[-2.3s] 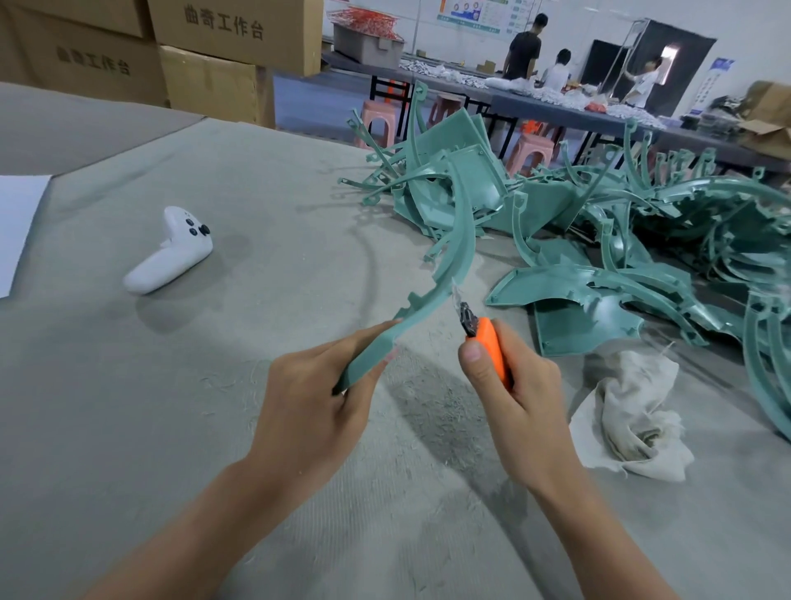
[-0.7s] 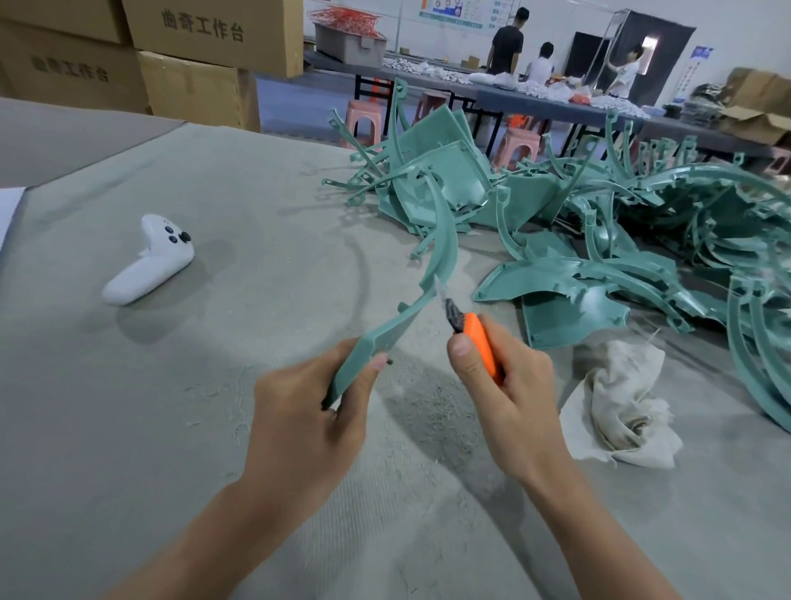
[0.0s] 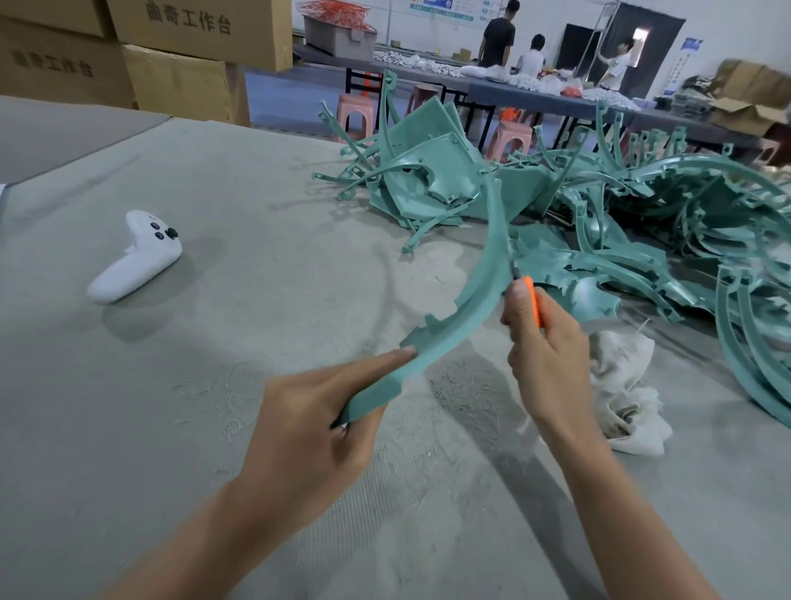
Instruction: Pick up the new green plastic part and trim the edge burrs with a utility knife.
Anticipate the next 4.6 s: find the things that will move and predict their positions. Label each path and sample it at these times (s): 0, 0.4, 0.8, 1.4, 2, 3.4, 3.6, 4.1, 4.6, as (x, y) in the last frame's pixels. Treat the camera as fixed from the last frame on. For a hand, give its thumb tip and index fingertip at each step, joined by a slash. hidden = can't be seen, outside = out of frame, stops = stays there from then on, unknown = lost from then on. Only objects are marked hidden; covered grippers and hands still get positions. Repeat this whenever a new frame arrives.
curved green plastic part: (447, 334) (446, 334) (449, 325) (378, 289) (382, 291) (370, 290) (387, 312) (383, 298) (394, 303)
orange utility knife: (531, 303) (542, 332) (508, 350) (424, 350) (424, 344) (425, 343) (465, 313) (435, 350) (467, 324)
left hand: (392, 376)/(412, 345) (372, 367)/(400, 331) (392, 374)/(411, 329) (348, 313)/(345, 299) (334, 316)/(342, 320) (339, 322)/(343, 315) (347, 338)/(355, 327) (341, 330)/(352, 321) (352, 334)/(362, 334)
right hand: (519, 278)/(501, 332) (569, 268)/(495, 299) (451, 325)/(474, 357) (394, 349)/(426, 373) (386, 341)/(442, 361) (391, 339)/(435, 374) (438, 301)/(471, 351) (401, 347)/(442, 377) (439, 309)/(471, 353)

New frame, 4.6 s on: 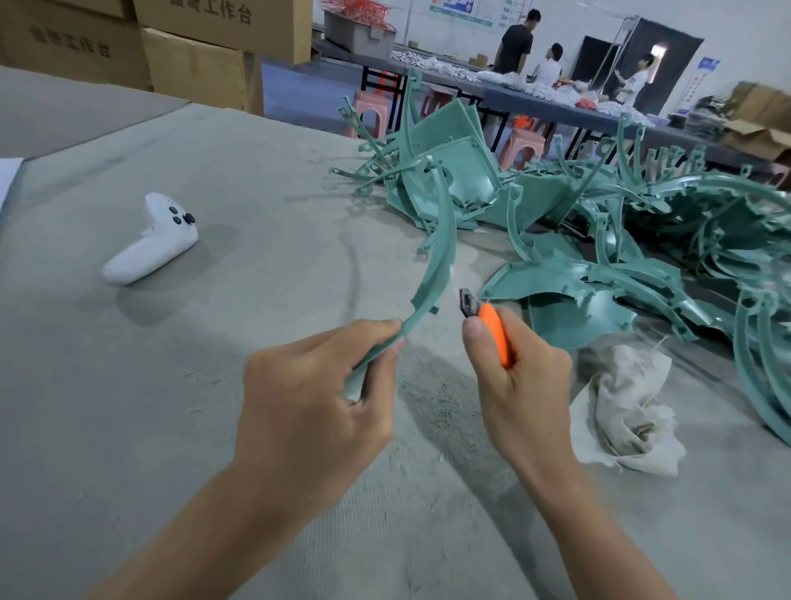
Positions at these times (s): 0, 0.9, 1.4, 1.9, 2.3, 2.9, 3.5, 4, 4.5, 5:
curved green plastic part: (423, 304) (421, 307) (431, 318) (427, 310) (437, 314) (440, 316) (450, 323) (461, 339) stops
orange utility knife: (492, 330) (478, 343) (498, 329) (486, 340) (501, 335) (503, 342) (515, 333) (534, 320) (570, 312) (537, 325)
left hand: (378, 333)/(388, 334) (375, 337)/(387, 334) (382, 348)/(393, 344) (380, 338)/(388, 335) (386, 343)/(394, 341) (392, 349)/(400, 342) (398, 351)/(402, 347) (410, 364)/(414, 358) unknown
right hand: (466, 314)/(492, 361) (452, 332)/(483, 379) (477, 314)/(502, 366) (463, 328)/(490, 375) (481, 321)/(499, 369) (480, 335)/(508, 378) (494, 320)/(526, 370) (512, 303)/(543, 355) (554, 297)/(570, 351) (521, 313)/(538, 363)

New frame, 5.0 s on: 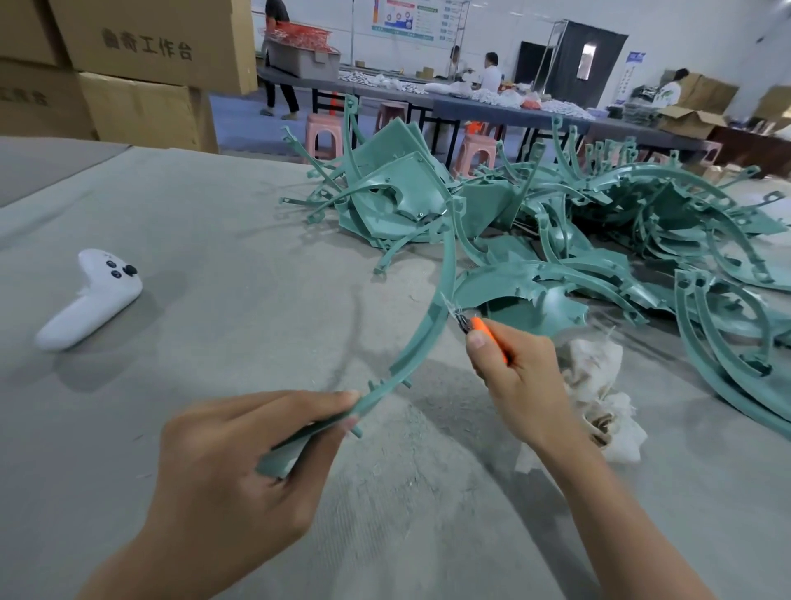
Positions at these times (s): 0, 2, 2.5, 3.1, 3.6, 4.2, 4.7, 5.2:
curved green plastic part: (403, 366) (416, 382) (422, 389) (439, 382) (374, 343) (355, 327) (355, 327) (347, 321)
orange utility knife: (483, 335) (505, 322) (563, 327) (543, 331) (486, 363) (420, 378) (418, 387) (391, 387)
left hand: (352, 401)/(352, 396) (355, 431)/(356, 420) (349, 438)/(364, 412) (369, 417)/(390, 383) (293, 397)/(326, 359) (279, 397)/(307, 353) (298, 393)/(321, 360) (292, 386)/(303, 371)
right hand: (465, 326)/(491, 371) (488, 309)/(508, 358) (535, 277)/(529, 317) (495, 301)/(495, 326) (499, 297)/(445, 343) (392, 379)/(414, 431) (398, 390)/(416, 427) (366, 396)/(384, 412)

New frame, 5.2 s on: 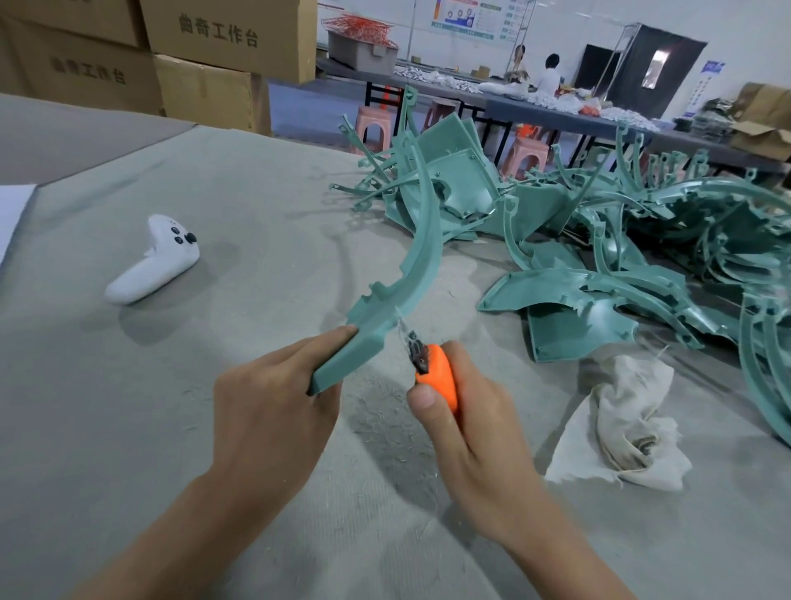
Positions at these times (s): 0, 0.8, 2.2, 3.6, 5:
curved green plastic part: (392, 307) (404, 320) (417, 334) (431, 354) (407, 318)
orange utility knife: (435, 375) (483, 354) (524, 367) (508, 395) (471, 346)
left hand: (332, 363)/(344, 350) (330, 371)/(363, 348) (317, 374)/(363, 347) (339, 357)/(368, 346) (333, 383)/(345, 370)
right hand: (413, 379)/(423, 399) (441, 345)/(452, 385) (448, 351)/(454, 355) (465, 397)/(492, 405) (469, 341)/(466, 380)

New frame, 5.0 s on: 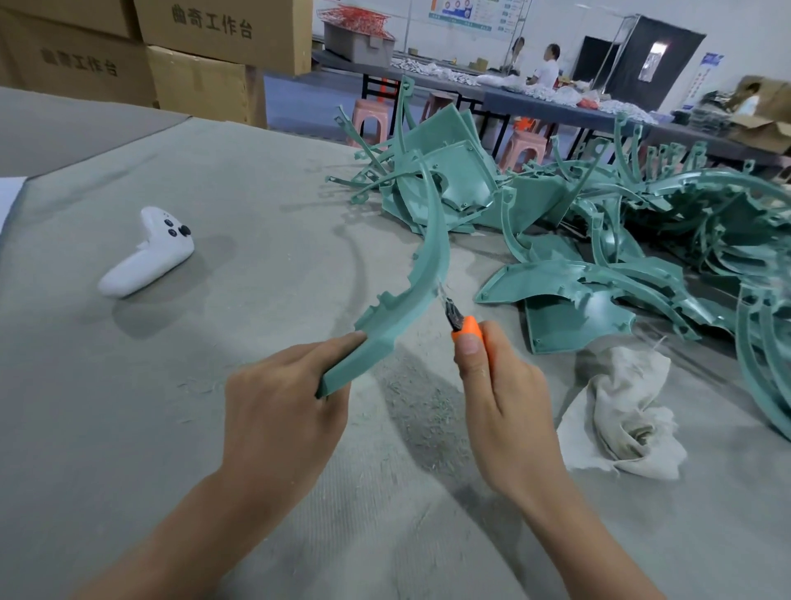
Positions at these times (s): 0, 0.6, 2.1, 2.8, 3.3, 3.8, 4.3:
curved green plastic part: (405, 309) (401, 307) (402, 314) (410, 322) (431, 338) (440, 349) (463, 387)
orange utility knife: (470, 336) (489, 331) (464, 340) (476, 335) (504, 325) (546, 358) (599, 343)
left hand: (331, 375)/(343, 361) (344, 356)/(335, 372) (343, 364)/(341, 377) (350, 363)/(348, 373) (369, 390)/(385, 372) (338, 380)/(384, 361) (382, 382)/(398, 370)
right hand: (467, 330)/(465, 370) (496, 319)/(479, 360) (469, 330)/(462, 379) (480, 327)/(475, 379) (510, 311)/(502, 365) (546, 283)/(507, 330) (574, 287)/(574, 316)

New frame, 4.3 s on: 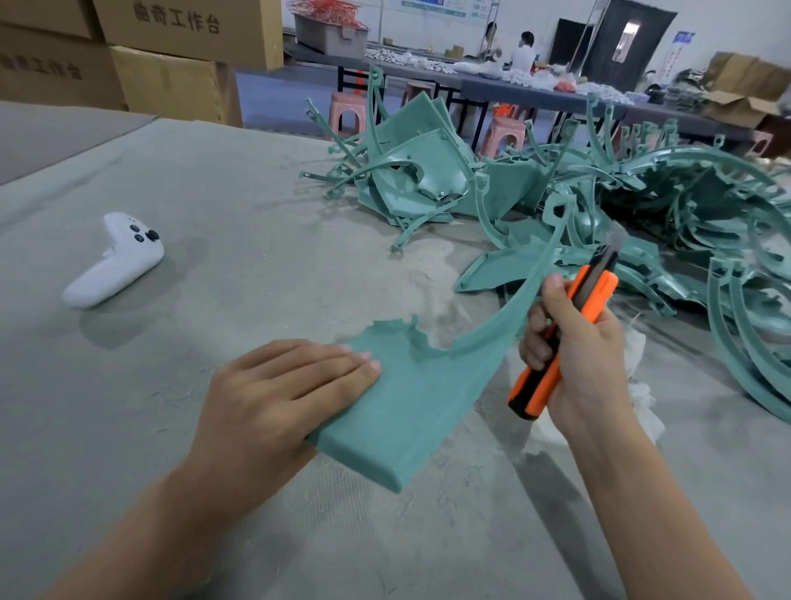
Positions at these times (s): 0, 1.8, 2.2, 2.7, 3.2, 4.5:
curved green plastic part: (439, 377) (354, 305) (353, 304) (352, 310) (359, 317) (351, 314)
orange utility knife: (571, 324) (454, 334) (458, 333) (450, 335) (475, 324) (466, 329)
left hand: (355, 378)/(372, 365) (371, 362)/(374, 348) (361, 363)/(362, 371) (364, 374)/(352, 345) (367, 381)/(357, 356) (360, 374)/(353, 348)
right hand: (545, 270)/(545, 300) (430, 324)/(439, 353) (434, 323)/(446, 348) (423, 325)/(445, 354) (451, 315)/(472, 326) (441, 320)/(455, 346)

